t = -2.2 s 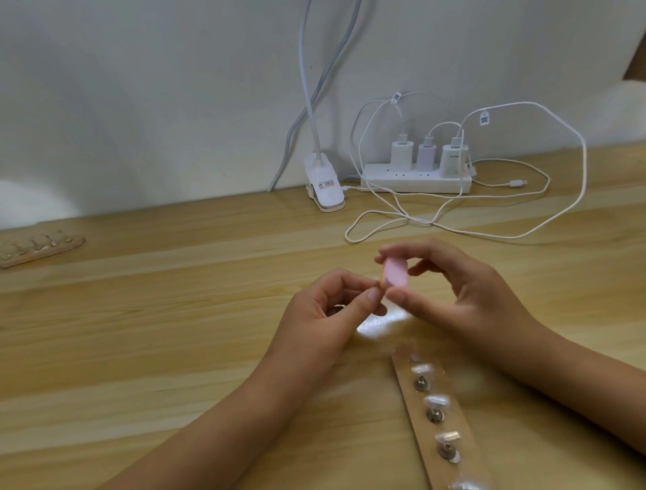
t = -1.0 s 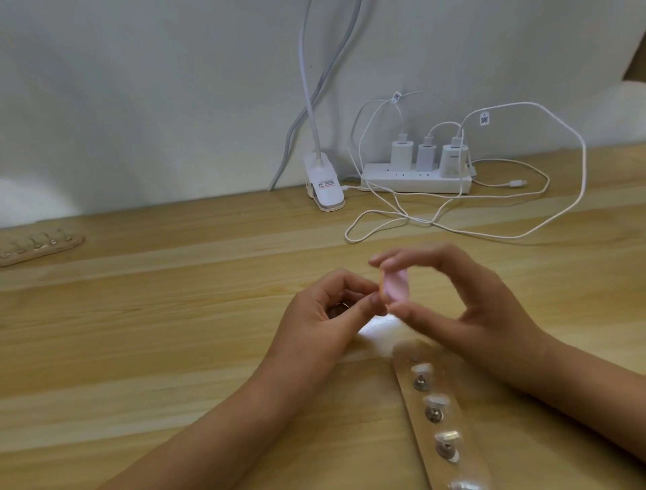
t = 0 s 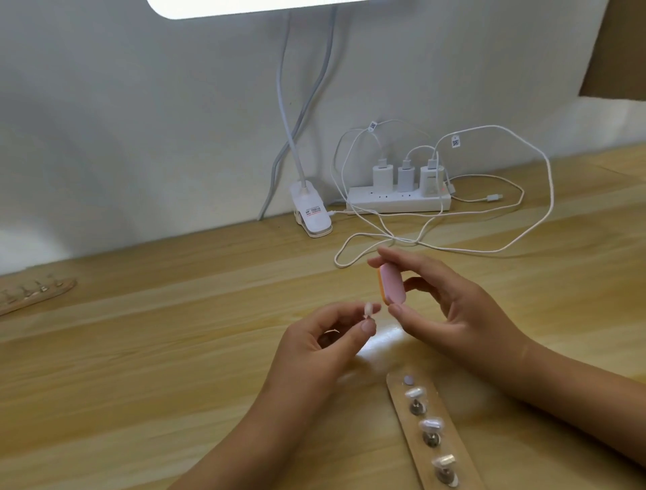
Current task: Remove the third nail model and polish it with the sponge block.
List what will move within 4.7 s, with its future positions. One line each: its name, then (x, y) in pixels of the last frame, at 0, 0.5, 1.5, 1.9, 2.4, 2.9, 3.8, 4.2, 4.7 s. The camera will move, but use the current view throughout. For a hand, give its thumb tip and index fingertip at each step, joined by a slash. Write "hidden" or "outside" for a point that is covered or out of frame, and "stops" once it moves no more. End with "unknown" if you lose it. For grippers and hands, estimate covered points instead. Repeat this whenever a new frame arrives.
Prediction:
pink and orange sponge block: (391, 284) (382, 300) (377, 311) (371, 321) (375, 312) (375, 305) (375, 320) (379, 304) (378, 304)
left hand: (376, 324)/(382, 307) (365, 315)/(369, 324) (360, 328)/(367, 343) (360, 326)/(367, 342) (364, 321)/(370, 337) (373, 321)/(373, 336) (372, 325)/(373, 338) (372, 325)/(377, 330) (369, 321)/(376, 325)
right hand: (386, 308)/(380, 250) (381, 319)/(370, 271) (381, 336)/(375, 297) (378, 341)/(369, 302) (381, 330)/(372, 295) (374, 319)/(369, 298) (378, 324)/(363, 308) (379, 313)/(369, 300) (384, 316)/(371, 292)

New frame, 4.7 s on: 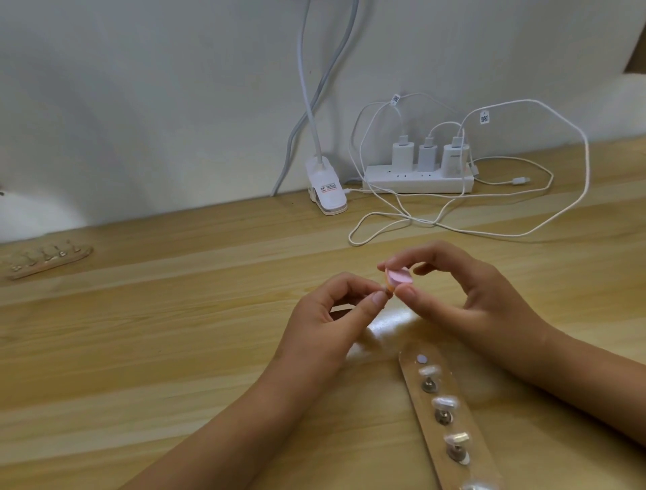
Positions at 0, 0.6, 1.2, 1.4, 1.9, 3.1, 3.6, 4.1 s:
pink and orange sponge block: (398, 278) (399, 273) (396, 282) (411, 258) (419, 250) (454, 311) (436, 302) (416, 269)
pale pink nail model on metal stand: (388, 292) (386, 289) (383, 290) (382, 287) (408, 333) (425, 349) stops
pale blue nail model on metal stand: (429, 379) (429, 379) (429, 379) (429, 379) (429, 379) (384, 309) (383, 295) (389, 299)
left hand: (384, 297)/(391, 302) (382, 297)/(392, 297) (382, 296)/(390, 295) (383, 291)/(391, 293) (419, 335)/(424, 334) (411, 328)/(394, 320) (405, 303)/(392, 297) (394, 313)/(401, 308)
right hand: (401, 292)/(389, 268) (390, 296)/(389, 266) (387, 307)/(381, 270) (401, 272)/(395, 242) (415, 260)/(402, 234) (435, 229)/(423, 239) (439, 321)/(409, 292) (405, 291)/(400, 255)

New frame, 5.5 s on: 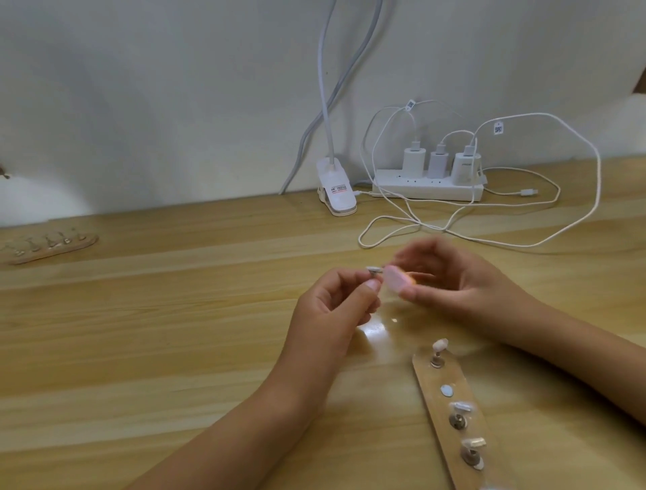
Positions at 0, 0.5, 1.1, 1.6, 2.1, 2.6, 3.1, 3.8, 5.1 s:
pink and orange sponge block: (398, 280) (410, 283) (412, 289) (411, 291) (411, 286) (412, 284) (411, 281) (427, 282) (425, 275)
pale blue nail model on metal stand: (373, 275) (405, 299) (400, 304) (397, 303) (401, 300) (401, 299) (400, 295) (405, 296) (398, 292)
left hand: (376, 285)/(385, 284) (407, 308)/(410, 307) (406, 306)/(406, 315) (406, 303)/(406, 311) (407, 306)/(407, 314) (402, 305)/(405, 315) (402, 303)/(402, 311) (406, 306)/(409, 306) (402, 304)/(401, 304)
right hand: (403, 297)/(396, 264) (425, 292)/(415, 274) (408, 296)/(410, 275) (413, 304)/(410, 277) (414, 295)/(409, 278) (415, 293)/(408, 279) (415, 289)/(410, 278) (427, 278)/(418, 274) (420, 279)/(419, 271)

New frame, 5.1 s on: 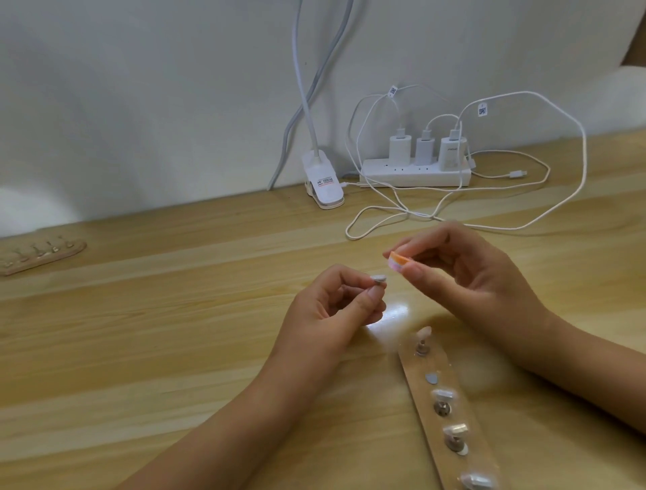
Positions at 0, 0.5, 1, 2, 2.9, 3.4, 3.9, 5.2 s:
pink and orange sponge block: (399, 263) (396, 273) (394, 273) (399, 261) (396, 277) (397, 275) (398, 274) (416, 267)
pale blue nail model on metal stand: (378, 282) (379, 283) (379, 284) (379, 287) (388, 291) (391, 291) (391, 290) (380, 281)
right hand: (399, 267)/(399, 259) (396, 276)/(397, 261) (396, 271)/(396, 261) (399, 268)/(397, 260) (405, 268)/(392, 261) (411, 262)/(394, 262) (405, 264)/(390, 262) (423, 246)/(402, 245)

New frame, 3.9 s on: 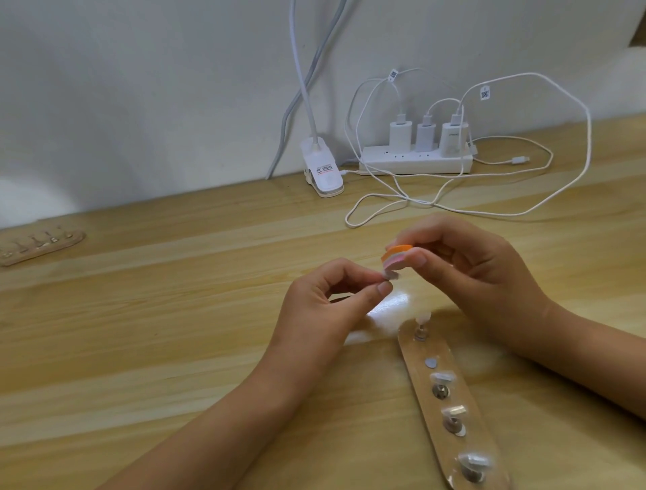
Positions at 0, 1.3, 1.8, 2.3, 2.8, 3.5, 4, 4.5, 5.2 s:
pink and orange sponge block: (397, 258) (414, 250) (410, 243) (372, 291) (374, 295) (372, 271) (389, 250) (377, 247) (380, 254)
pale blue nail model on metal stand: (390, 276) (379, 266) (361, 256) (348, 248) (348, 249) (359, 259) (369, 261) (370, 264) (374, 272)
left hand: (390, 287)/(389, 285) (382, 277)/(384, 274) (365, 264)/(375, 256) (364, 258)/(360, 254) (364, 255)/(360, 251) (366, 265)/(369, 252) (378, 270)/(376, 259) (377, 274)/(375, 270) (381, 281)/(379, 277)
right hand: (403, 248)/(389, 247) (422, 231)/(401, 230) (416, 235)/(403, 241) (419, 272)/(377, 235) (393, 304)/(367, 280) (394, 279)/(404, 260) (391, 269)/(391, 251) (388, 264)/(386, 244) (389, 270)/(381, 243)

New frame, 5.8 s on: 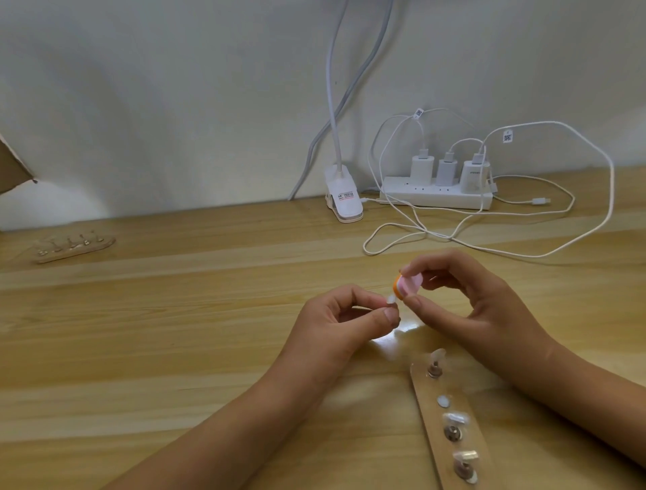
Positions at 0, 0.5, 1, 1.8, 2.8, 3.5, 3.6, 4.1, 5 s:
pink and orange sponge block: (407, 285) (408, 286) (415, 271) (403, 300) (420, 270) (411, 291) (409, 297) (412, 293) (408, 302)
right hand: (406, 298)/(405, 278) (408, 302)/(402, 278) (416, 290)/(415, 243) (404, 308)/(393, 276) (425, 287)/(421, 256) (405, 302)/(404, 279) (405, 308)/(402, 283) (408, 307)/(402, 283) (411, 309)/(401, 283)

